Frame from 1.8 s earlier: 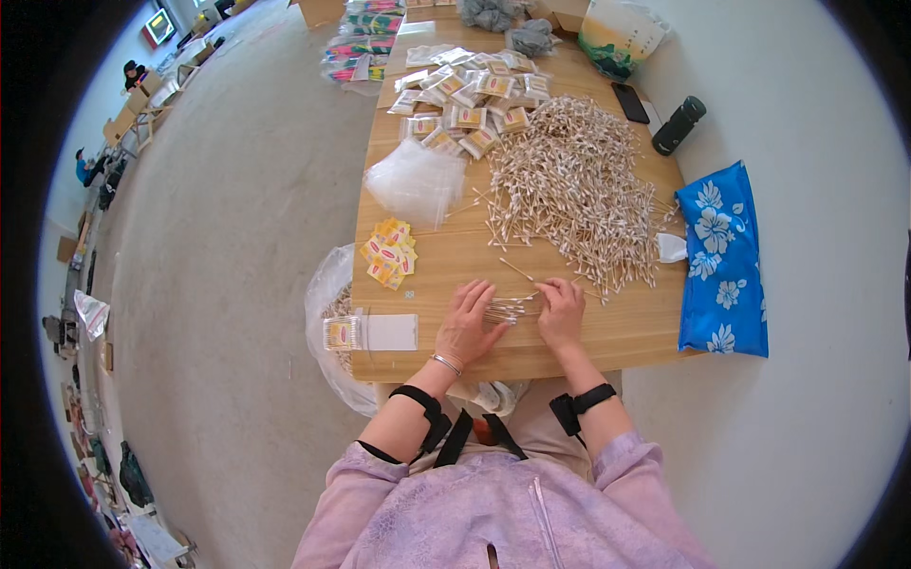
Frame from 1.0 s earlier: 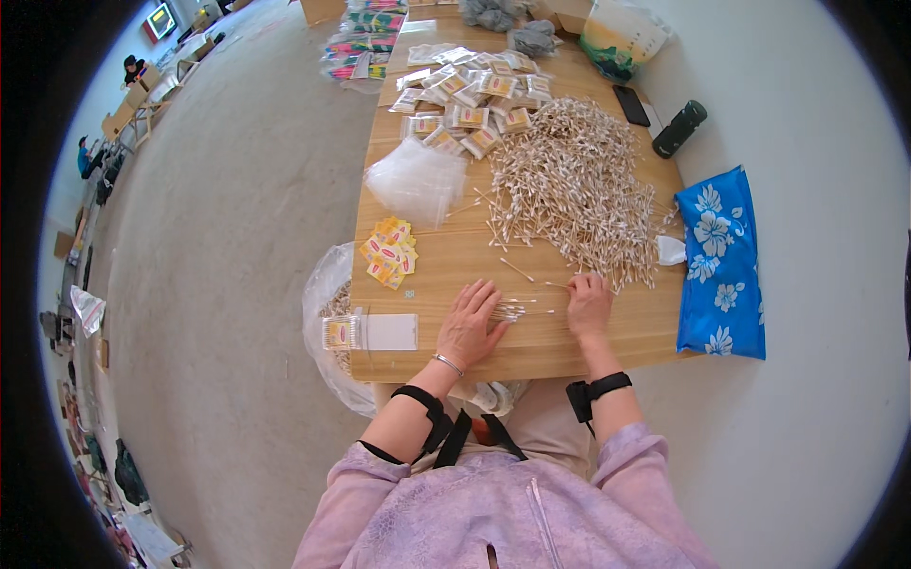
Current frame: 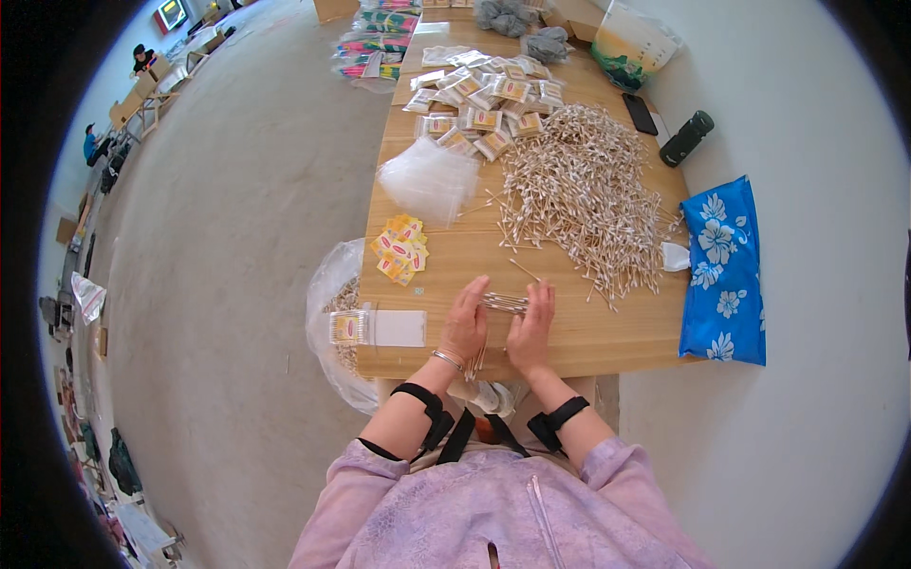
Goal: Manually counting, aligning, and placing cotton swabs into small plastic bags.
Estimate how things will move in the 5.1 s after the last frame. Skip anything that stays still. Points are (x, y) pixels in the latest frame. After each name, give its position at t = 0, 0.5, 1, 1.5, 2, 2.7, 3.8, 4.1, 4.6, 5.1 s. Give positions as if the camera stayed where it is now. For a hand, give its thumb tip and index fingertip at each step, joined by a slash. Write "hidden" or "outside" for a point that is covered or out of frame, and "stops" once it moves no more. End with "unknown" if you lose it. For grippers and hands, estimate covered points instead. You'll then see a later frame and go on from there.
small bunch of cotton swabs: (504, 303) (504, 304) (496, 302) (492, 309) (488, 305) (495, 316) (492, 318) (496, 312) (484, 313) (482, 321)
left hand: (480, 307)/(485, 279) (485, 302)/(475, 277) (474, 358)/(467, 342) (484, 340)/(494, 329) (464, 326)/(462, 300) (457, 327)/(458, 302) (457, 326)/(457, 302) (465, 319)/(455, 290) (468, 307)/(461, 283) (458, 299)/(454, 277)
right hand: (521, 314)/(535, 287) (532, 327)/(527, 304) (511, 318)/(512, 287) (503, 312)/(499, 303) (479, 342)/(496, 295) (484, 367)/(489, 323) (505, 335)/(506, 318) (512, 317)/(527, 281) (502, 313)/(502, 289) (495, 312)/(494, 302)

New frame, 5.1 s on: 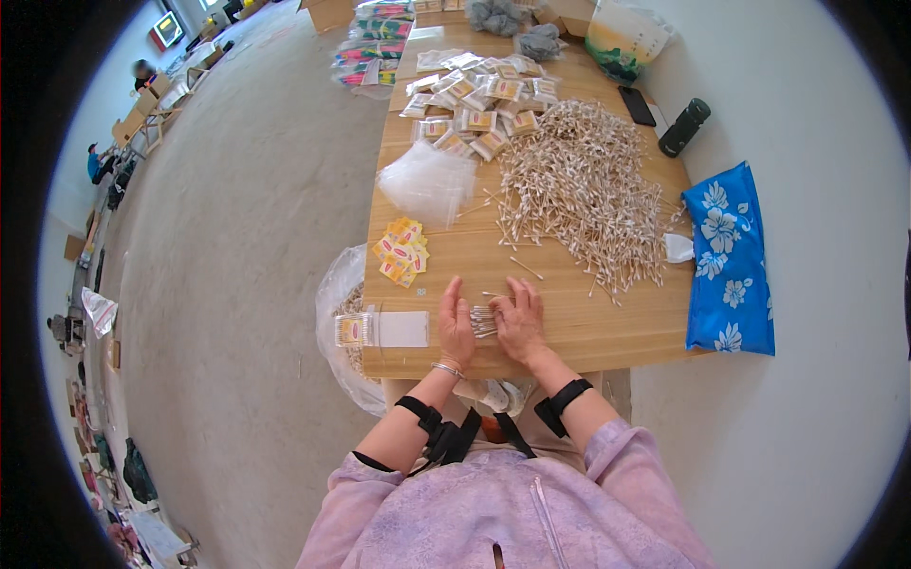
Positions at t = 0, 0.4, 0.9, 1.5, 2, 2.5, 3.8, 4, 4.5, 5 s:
single cotton swab: (494, 294) (496, 295) (496, 295) (488, 292) (496, 260) stops
left hand: (460, 299)/(456, 278) (466, 306)/(466, 286) (457, 303)/(466, 287) (451, 301)/(458, 284) (452, 302)/(457, 285) (462, 304)/(466, 287) (490, 342)/(483, 300) (483, 323)/(464, 291) (446, 299)/(450, 284) (455, 304)/(459, 286)
right hand: (498, 311)/(497, 302) (517, 305)/(526, 283) (474, 351)/(487, 307) (489, 317)/(487, 290) (509, 303)/(505, 285) (505, 316)/(501, 295) (530, 264)/(535, 261) (530, 279)/(532, 276) (498, 311)/(491, 302) (492, 312)/(497, 286)

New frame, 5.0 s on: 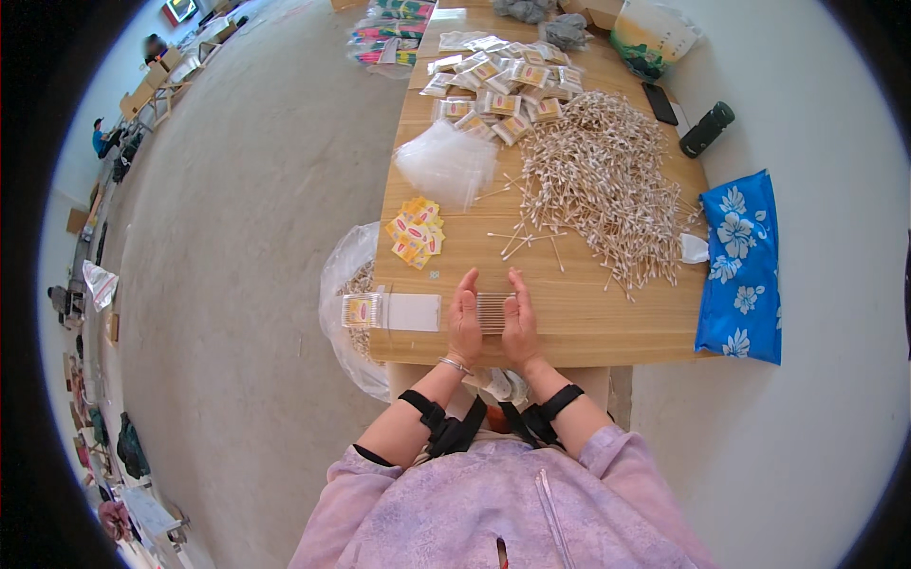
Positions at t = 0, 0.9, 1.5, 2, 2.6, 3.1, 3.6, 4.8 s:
left hand: (467, 290)/(472, 272) (462, 287)/(469, 268) (464, 287)/(471, 269) (489, 351)/(490, 322) (496, 358)/(492, 323) (494, 348)/(490, 314) (496, 341)/(489, 311) (493, 331)/(487, 299)
right hand: (505, 299)/(511, 274) (509, 306)/(521, 274) (482, 336)/(507, 290) stops

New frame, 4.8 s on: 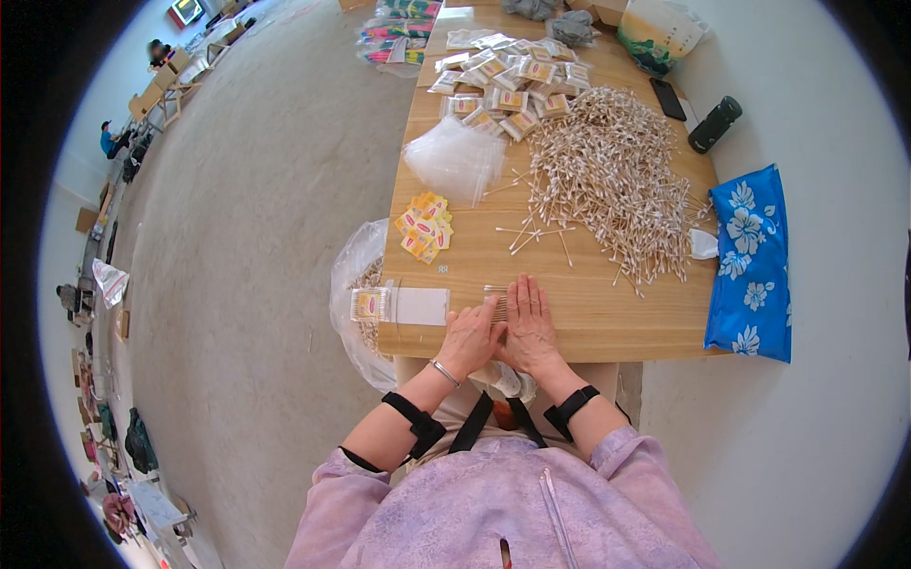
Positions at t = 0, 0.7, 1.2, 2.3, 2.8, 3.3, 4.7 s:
small bunch of cotton swabs: (498, 303) (498, 306) (496, 311) (434, 306) (434, 306) (426, 306) (400, 306)
left hand: (501, 326)/(496, 293) (491, 297)/(487, 282) (474, 296)/(475, 278) (410, 287)/(423, 271) (408, 289)/(421, 272) (399, 287)/(417, 269) (367, 293)/(373, 279)
right hand: (497, 333)/(515, 283) (485, 337)/(516, 284) (482, 340)/(513, 285) (429, 327)/(448, 288) unknown

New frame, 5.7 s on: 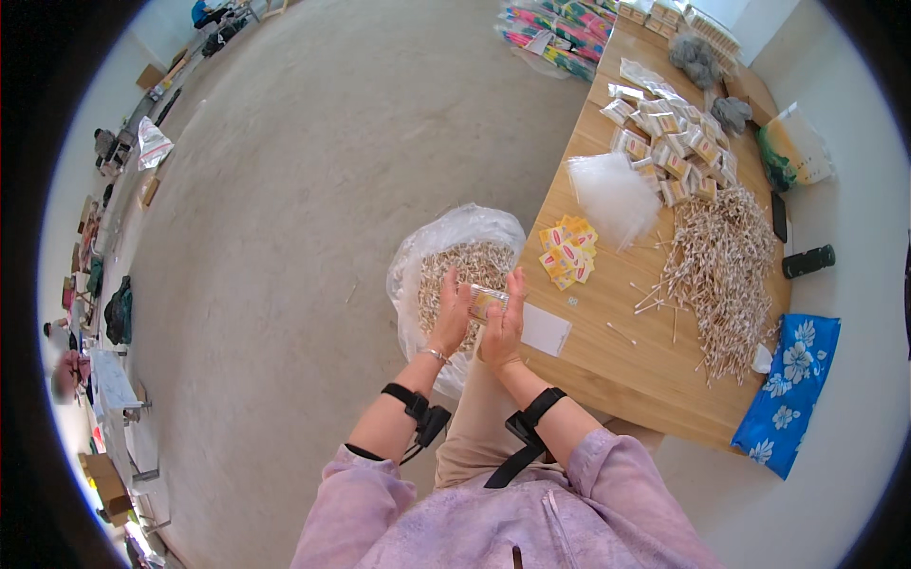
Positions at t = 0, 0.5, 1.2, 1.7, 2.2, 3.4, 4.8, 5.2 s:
small swab bag with yellow label: (487, 303) (476, 300) (476, 296) (480, 299) (479, 298) (484, 292) (604, 369) (635, 385)
left hand: (468, 288)/(471, 281) (483, 301)/(484, 313) (499, 303)/(499, 301) (491, 308)/(493, 320) (493, 298)/(494, 300) (493, 285)/(491, 299) (602, 344)/(599, 340) (627, 401)/(637, 391)
right hand: (495, 305)/(510, 275) (494, 304)/(496, 277) (492, 298)/(491, 278) (493, 300)/(492, 280) (491, 297)/(493, 276) (490, 299)/(501, 272) (612, 325)/(614, 327) (637, 390)/(647, 366)

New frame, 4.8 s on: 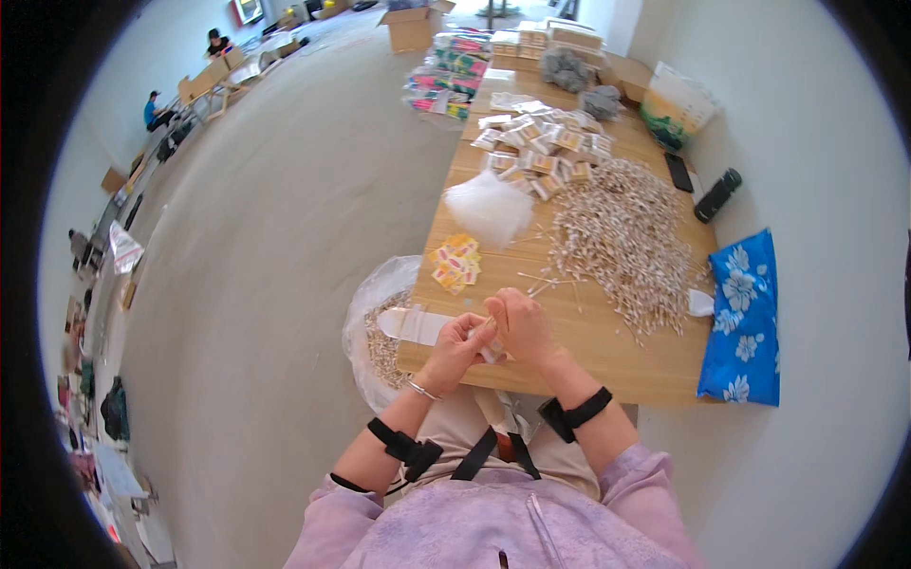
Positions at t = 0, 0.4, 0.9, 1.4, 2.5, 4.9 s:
small swab bag with yellow label: (488, 341) (522, 348) (511, 351) (515, 351) (520, 357) (519, 360)
left hand: (483, 322)/(486, 322) (532, 371)/(542, 360) (525, 369)/(530, 361) (528, 363)/(534, 352) (512, 362)/(511, 347) (510, 365)/(514, 350)
right hand: (487, 303)/(497, 308) (530, 353)/(531, 329) (528, 352)/(531, 343) (530, 354)/(529, 346) (524, 359)/(523, 348) (535, 363)/(532, 353)

